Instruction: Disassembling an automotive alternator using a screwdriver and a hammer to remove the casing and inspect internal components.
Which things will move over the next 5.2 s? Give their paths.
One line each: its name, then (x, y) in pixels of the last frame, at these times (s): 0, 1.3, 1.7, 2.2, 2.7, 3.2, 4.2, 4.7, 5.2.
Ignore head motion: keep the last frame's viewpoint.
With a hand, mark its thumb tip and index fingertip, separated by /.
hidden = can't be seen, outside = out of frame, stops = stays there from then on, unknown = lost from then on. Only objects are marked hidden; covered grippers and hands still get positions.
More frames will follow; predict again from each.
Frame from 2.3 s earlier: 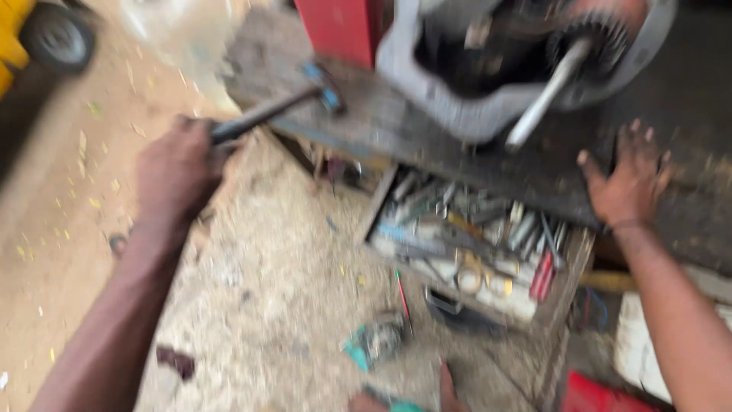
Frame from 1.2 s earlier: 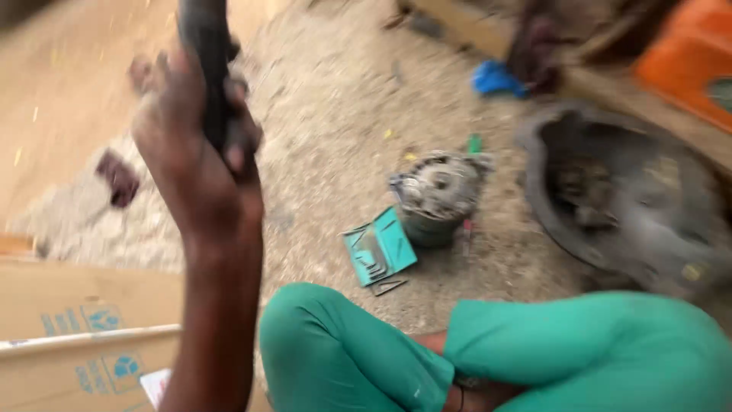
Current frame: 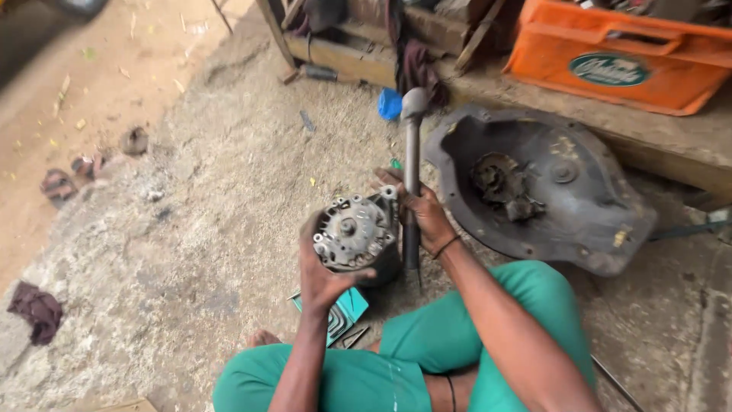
hammer with blue-marked head: (412, 160) (402, 232) (470, 250) (466, 248) (501, 305) (421, 291) (408, 252) (381, 272) (354, 256)
alternator front housing with pulley and rotor: (357, 243) (363, 302) (407, 321) (406, 318) (364, 281) (369, 282) (364, 306) (347, 345) (368, 334)
alternator rear housing with copper stator: (350, 231) (333, 264) (383, 279) (382, 278) (336, 246) (334, 249) (334, 337) (336, 382) (362, 368)
left hand: (376, 275)/(313, 212) (277, 290)/(311, 235) (376, 327)/(358, 257) (367, 310)/(356, 258) (289, 283)/(319, 245) (294, 291)/(306, 236) (286, 324)/(322, 294) (295, 349)/(333, 339) (324, 332)/(359, 322)
right hand: (400, 188)/(389, 174) (362, 306)/(372, 237) (428, 287)/(434, 252) (423, 297)/(432, 260) (453, 336)/(475, 282) (393, 316)/(404, 283) (383, 290)/(374, 271) (366, 309)/(360, 297) (357, 301)/(341, 272)

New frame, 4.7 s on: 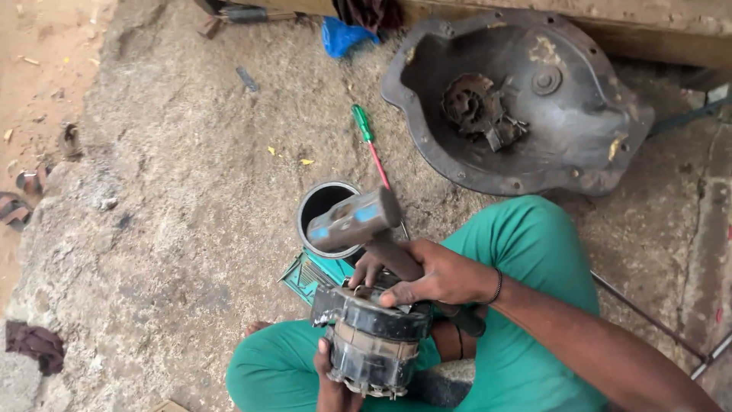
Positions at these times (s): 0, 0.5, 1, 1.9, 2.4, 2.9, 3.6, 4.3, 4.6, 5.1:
hammer with blue-marked head: (389, 252) (355, 245) (492, 246) (551, 233) (572, 267) (566, 227) (575, 278) (589, 272) (565, 264) (574, 242)
alternator front housing with pulley and rotor: (373, 318) (390, 303) (337, 200) (439, 184) (462, 166) (456, 155) (451, 165) (461, 171) (452, 180) (457, 160)
alternator rear housing with copper stator: (372, 358) (394, 340) (355, 248) (454, 247) (476, 228) (466, 218) (462, 224) (464, 231) (454, 239) (463, 219)
left hand: (321, 338)/(357, 314) (345, 314)/(378, 291) (301, 252)/(334, 215) (382, 245)/(436, 205) (403, 215)/(447, 189) (402, 211)/(444, 192) (399, 215)/(440, 198) (401, 215)/(437, 205) (397, 215)/(429, 203) (401, 207)/(430, 195)
right hand: (384, 301)/(373, 284) (371, 298)/(343, 265) (480, 271)/(484, 248) (588, 258)/(581, 226) (593, 246)/(601, 231) (574, 220)/(581, 192) (575, 251)/(568, 227) (598, 246)/(610, 234) (587, 263)/(604, 230) (583, 250)/(597, 220)

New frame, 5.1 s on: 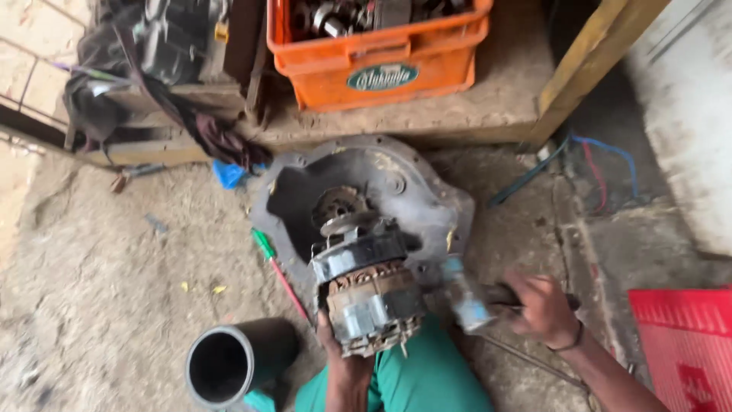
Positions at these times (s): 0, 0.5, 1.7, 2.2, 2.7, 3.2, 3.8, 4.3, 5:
hammer with blue-marked head: (492, 295) (498, 281) (506, 306) (551, 340) (573, 309) (535, 274) stops
alternator front housing with pulley and rotor: (359, 254) (390, 289) (297, 230) stops
alternator rear housing with copper stator: (375, 311) (419, 341) outside outside outside outside outside outside (177, 397)
left hand: (316, 316)/(349, 288) (373, 349)/(373, 309) (418, 348)/(416, 321) (303, 342)/(301, 323) (268, 367)/(273, 357) (276, 375)/(280, 363) outside outside (251, 382)/(163, 353)
right hand: (487, 314)/(496, 277) (481, 357)/(470, 294) (493, 326)/(505, 315) (526, 349)/(539, 340) (589, 332)/(611, 315) outside outside/(457, 361) (359, 365)/(288, 356) (300, 309)/(300, 286)

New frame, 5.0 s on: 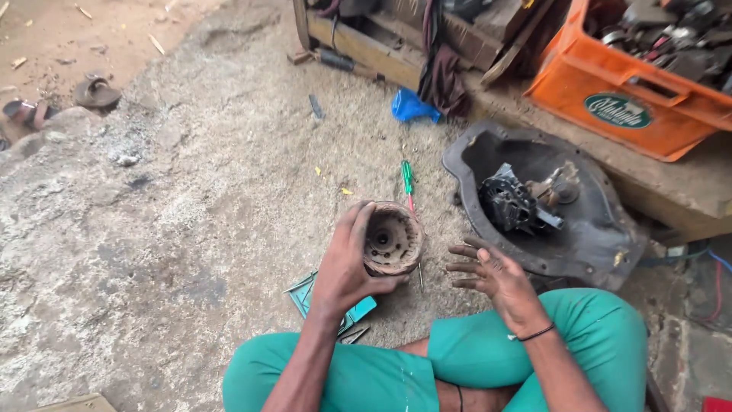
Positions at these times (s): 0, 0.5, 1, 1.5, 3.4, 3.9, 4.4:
alternator front housing with pulley and rotor: (524, 200) (524, 200) (524, 200) (524, 200) (524, 200) (524, 200) (512, 217)
alternator rear housing with copper stator: (387, 240) (390, 226) (391, 211) (392, 220) (417, 233) stops
left hand: (400, 279)/(366, 204) (403, 261)/(368, 190) (407, 242)/(365, 183) (408, 254)/(368, 193) (380, 252)/(345, 212) (370, 237)/(347, 212) (346, 234)/(339, 219)
right hand: (483, 251)/(464, 239) (490, 260)/(485, 241) (731, 248)/(646, 232) (596, 174)/(592, 170) unknown

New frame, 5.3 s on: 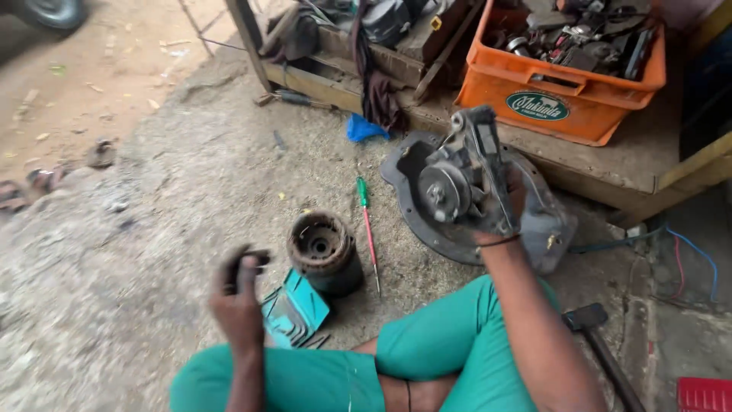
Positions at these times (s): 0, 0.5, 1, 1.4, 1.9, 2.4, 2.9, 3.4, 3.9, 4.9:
alternator front housing with pulley and rotor: (467, 177) (479, 346) outside (304, 335) (259, 282) (175, 259) (106, 325) (196, 306) (267, 300) (298, 292)
left hand: (243, 261)/(243, 248) (467, 338)/(342, 243) outside/(264, 347) (229, 363)/(250, 316) (210, 303)/(232, 277) (226, 293)/(245, 274) (226, 296)/(236, 275) (264, 306)/(253, 287) (292, 336)/(272, 277) (230, 319)/(289, 291)
right hand: (509, 169)/(506, 176) (438, 229)/(391, 189) outside/(346, 345) (371, 323)/(315, 254) (318, 366)/(307, 321) (279, 234)/(285, 216) (338, 288)/(338, 281) (340, 339)/(326, 296) (332, 364)/(312, 308) (330, 350)/(324, 288)

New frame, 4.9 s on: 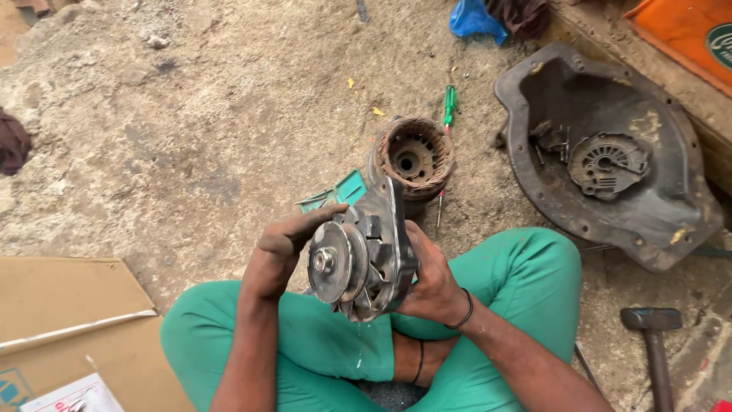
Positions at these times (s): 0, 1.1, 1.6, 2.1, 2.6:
alternator front housing with pulley and rotor: (360, 257) (361, 273) (359, 272) (355, 285) (364, 283)
left hand: (268, 245)/(336, 211) (303, 227)/(353, 205) (308, 230)/(345, 221) (307, 252)/(352, 228) (301, 245)/(353, 225)
right hand: (368, 294)/(383, 234) (372, 309)/(383, 241) (377, 298)/(386, 241) (380, 300)/(379, 259) (378, 323)/(382, 258)

